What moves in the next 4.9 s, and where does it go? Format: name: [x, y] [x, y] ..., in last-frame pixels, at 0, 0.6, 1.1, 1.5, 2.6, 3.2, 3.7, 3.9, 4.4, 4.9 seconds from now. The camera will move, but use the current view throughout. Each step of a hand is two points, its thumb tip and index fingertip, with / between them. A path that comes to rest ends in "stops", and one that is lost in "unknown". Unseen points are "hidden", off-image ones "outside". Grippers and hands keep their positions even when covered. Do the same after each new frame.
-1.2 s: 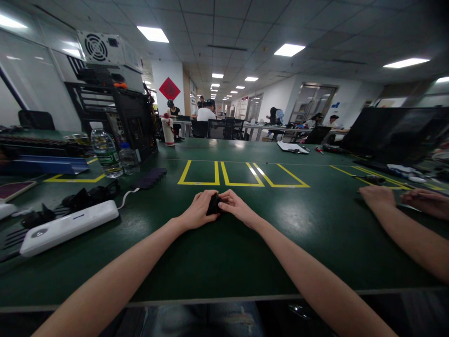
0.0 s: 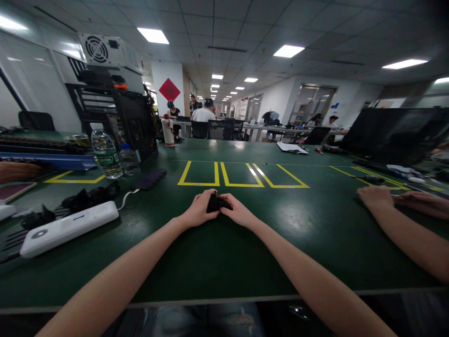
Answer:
small black plastic device: [214, 203] [214, 200] [181, 246] [73, 262] [216, 205] stops
left hand: [218, 212]/[219, 192] [219, 209]/[217, 192] [182, 261]/[189, 226] [73, 273]/[88, 238] [221, 218]/[224, 195] stops
right hand: [220, 209]/[218, 198] [224, 211]/[225, 201] [191, 255]/[183, 240] [72, 279]/[84, 244] [222, 211]/[221, 201] [220, 207]/[220, 200] [220, 211]/[220, 203] [221, 204]/[220, 202] stops

